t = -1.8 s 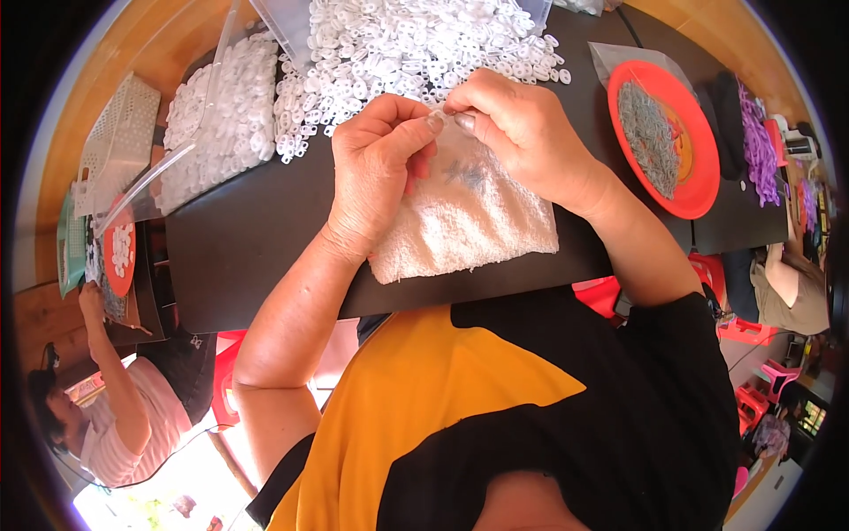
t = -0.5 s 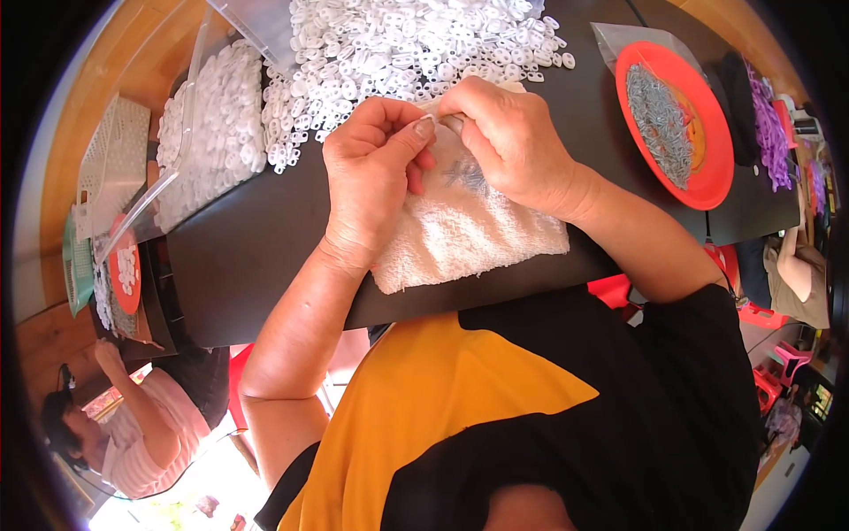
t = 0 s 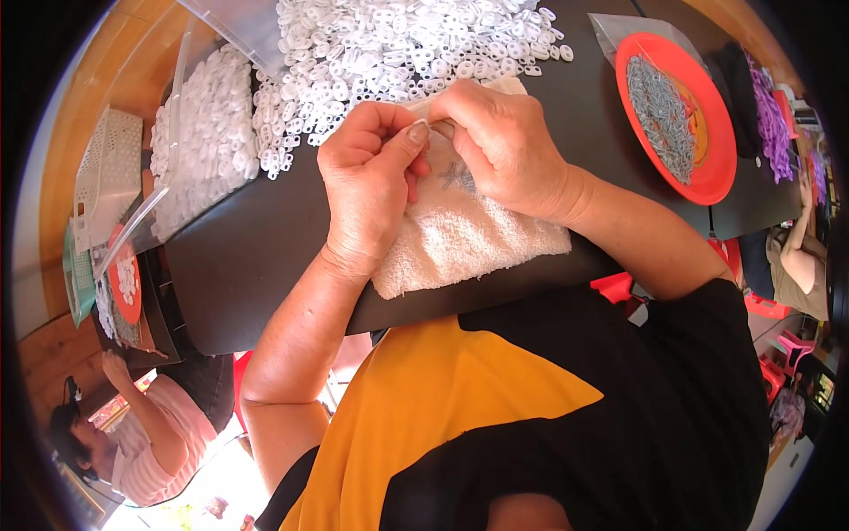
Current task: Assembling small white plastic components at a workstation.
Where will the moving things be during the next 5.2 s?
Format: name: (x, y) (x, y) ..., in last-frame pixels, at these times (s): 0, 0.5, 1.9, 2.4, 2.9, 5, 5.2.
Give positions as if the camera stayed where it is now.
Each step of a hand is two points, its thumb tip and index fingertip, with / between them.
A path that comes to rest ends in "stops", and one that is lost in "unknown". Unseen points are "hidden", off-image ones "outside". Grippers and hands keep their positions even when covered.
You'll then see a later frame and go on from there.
white plastic link assembly: (421, 123) (420, 126) (422, 122) (425, 127) (408, 105) (421, 113) (423, 115)
left hand: (420, 126)/(419, 128) (422, 129)/(418, 130) (421, 126)/(420, 129) (423, 127)/(424, 128) (405, 109)/(408, 114) (416, 118)/(414, 115) (420, 122)/(416, 119)
right hand: (464, 125)/(441, 117) (459, 126)/(440, 121) (452, 140)/(456, 124) (453, 144)/(454, 132) (486, 82)/(471, 77) (459, 97)/(449, 94) (456, 104)/(448, 100)

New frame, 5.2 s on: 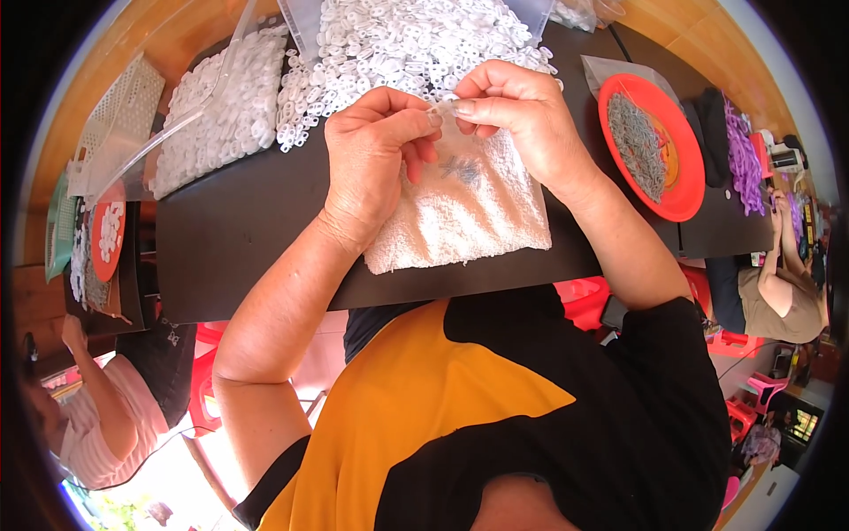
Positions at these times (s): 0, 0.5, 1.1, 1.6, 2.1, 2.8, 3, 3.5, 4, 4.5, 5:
white plastic link assembly: (435, 112) (447, 122) (448, 132) (448, 136) (447, 143) (443, 133) (439, 138) (451, 98) (448, 114) (426, 103) (441, 109)
small white plastic link: (447, 106) (450, 112) (446, 122) (444, 127) hidden hidden hidden hidden hidden hidden hidden
left hand: (432, 117)/(429, 114) (461, 135)/(448, 99) (467, 149)/(453, 112) (468, 153)/(449, 114) (471, 161)/(446, 129) (467, 150)/(451, 122) (467, 155)/(447, 123) (435, 113)/(434, 108) (436, 121)/(440, 123) (419, 104)/(425, 111) (434, 113)/(436, 120)
right hand: (464, 107)/(456, 105) (470, 106)/(460, 113) (464, 112)/(455, 128) (455, 112)/(460, 138) (458, 124)/(465, 155) (454, 116)/(449, 141) (451, 124)/(447, 147) (467, 94)/(466, 113) (452, 119)/(452, 117) (469, 119)/(464, 113) (460, 109)/(458, 104)

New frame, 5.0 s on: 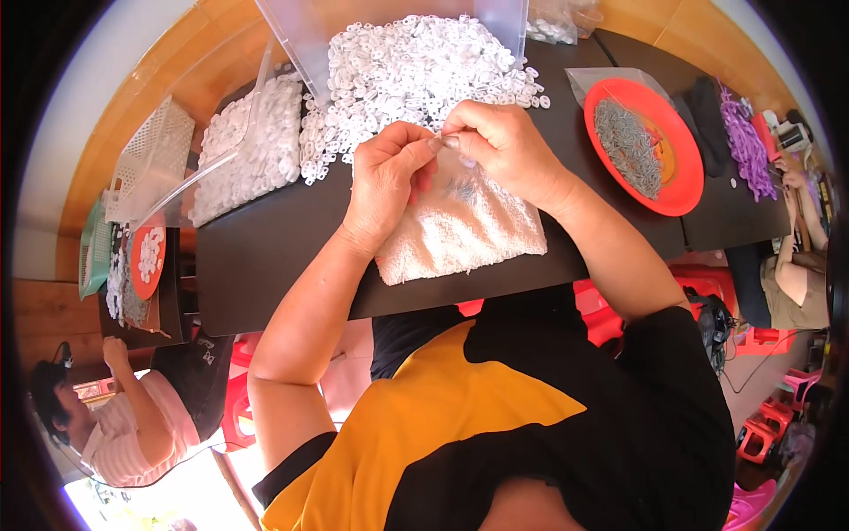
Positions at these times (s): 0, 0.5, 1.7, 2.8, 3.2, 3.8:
white plastic link assembly: (438, 138) (442, 144) hidden (419, 131) (419, 134) (440, 146)
small white plastic link: hidden hidden hidden (432, 121) (426, 127) (440, 137)
left hand: (431, 142)/(435, 148) (438, 149)/(442, 154) (439, 152)/(441, 156) (411, 131)/(414, 123) (413, 134)/(413, 126) (447, 157)/(438, 126)
right hand: (454, 136)/(451, 132) (454, 149)/(457, 149) (466, 85)/(471, 75) (441, 122)/(435, 119) (435, 129)/(430, 126) (450, 129)/(433, 107)

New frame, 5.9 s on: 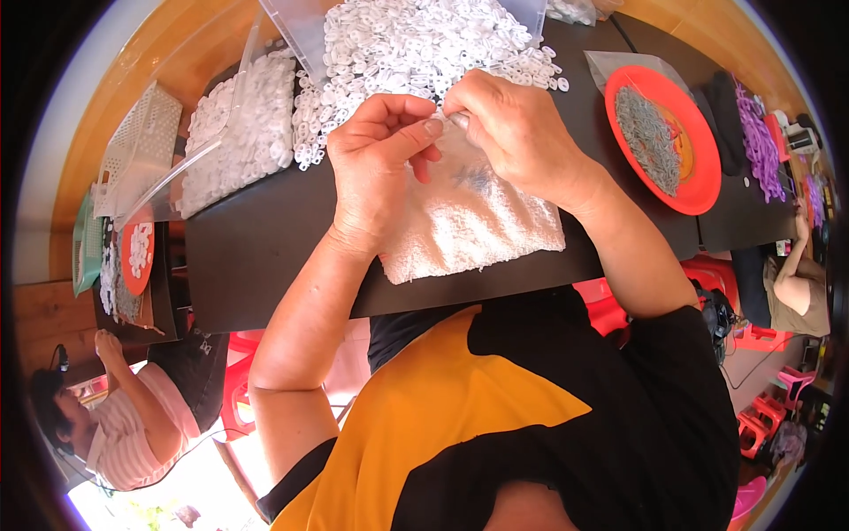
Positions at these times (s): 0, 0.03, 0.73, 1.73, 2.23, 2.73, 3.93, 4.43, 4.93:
white plastic link assembly: (438, 118) (439, 117) (431, 127) (424, 113) (430, 118) (437, 121) (451, 128) (445, 131) (442, 140)
small white plastic link: hidden hidden hidden (456, 107) (451, 103) (443, 112) (451, 117) (443, 123) hidden
left hand: (433, 122)/(430, 113) (432, 122)/(430, 114) (432, 129)/(435, 135) (420, 115)/(424, 119) (429, 122)/(430, 123) (435, 127)/(436, 126) (459, 143)/(444, 109) (459, 145)/(442, 113) (464, 157)/(443, 126)
right hand: (469, 122)/(460, 113) (468, 122)/(461, 112) (457, 133)/(448, 126) (465, 105)/(449, 97) (461, 104)/(444, 95) (455, 110)/(444, 105) (464, 110)/(460, 125) (458, 113)/(457, 135) (453, 125)/(452, 149)

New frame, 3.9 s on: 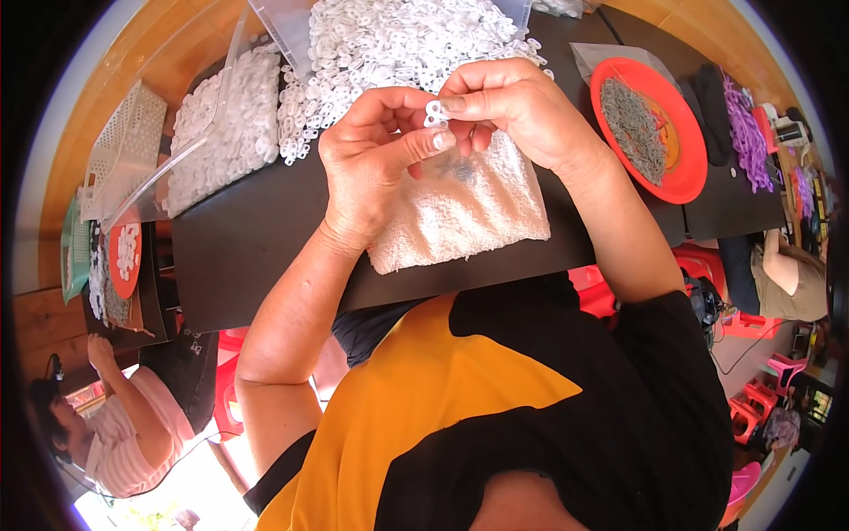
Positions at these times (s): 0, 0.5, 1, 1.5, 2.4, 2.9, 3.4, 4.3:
white plastic link assembly: (435, 119) (430, 123) (426, 131) (422, 124) (426, 126) (427, 121) (383, 85) hidden
left hand: (443, 135)/(428, 101) (443, 136)/(427, 105) (448, 149)/(427, 118) (442, 141)/(422, 118) (443, 142)/(426, 120) (439, 139)/(422, 115) (378, 93)/(359, 76) (404, 169)/(397, 154)
right hand: (448, 102)/(445, 117) (442, 104)/(442, 127) (437, 117)/(436, 141) (436, 113)/(437, 139) (440, 108)/(436, 132) (439, 101)/(434, 125) (442, 74)/(436, 103) (458, 149)/(454, 141)

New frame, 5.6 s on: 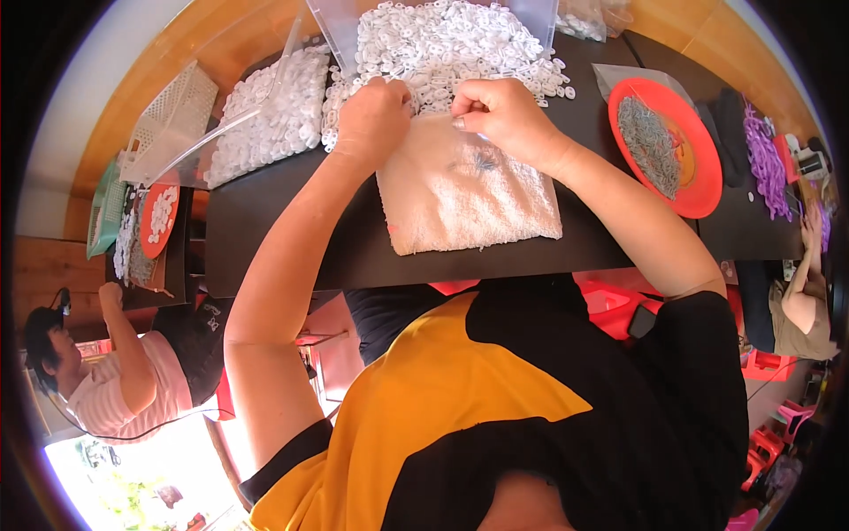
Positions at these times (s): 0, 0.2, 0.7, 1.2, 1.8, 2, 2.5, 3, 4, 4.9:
small white plastic link: hidden hidden (457, 102) (456, 109) (456, 114) (454, 113) (451, 113) (449, 122) stops
small metal pin: (454, 121) (462, 109) (462, 97) (463, 108) (462, 111) (461, 110) (459, 109) (454, 120) hidden hidden
left hand: (403, 102)/(399, 93) (406, 108)/(399, 106) (457, 105)/(457, 108) (453, 114)/(458, 117) (454, 118)/(459, 121) (450, 118)/(456, 121) (448, 117)/(454, 121) (448, 123)/(451, 130) stops
right hand: (460, 118)/(466, 120) (471, 114)/(471, 116) (468, 96)/(467, 101) (482, 104)/(472, 99) (483, 113)/(471, 104) (481, 113)/(470, 103) (476, 112)/(470, 103) (472, 118)/(465, 113) (476, 133)/(477, 119) (483, 116)/(471, 109)

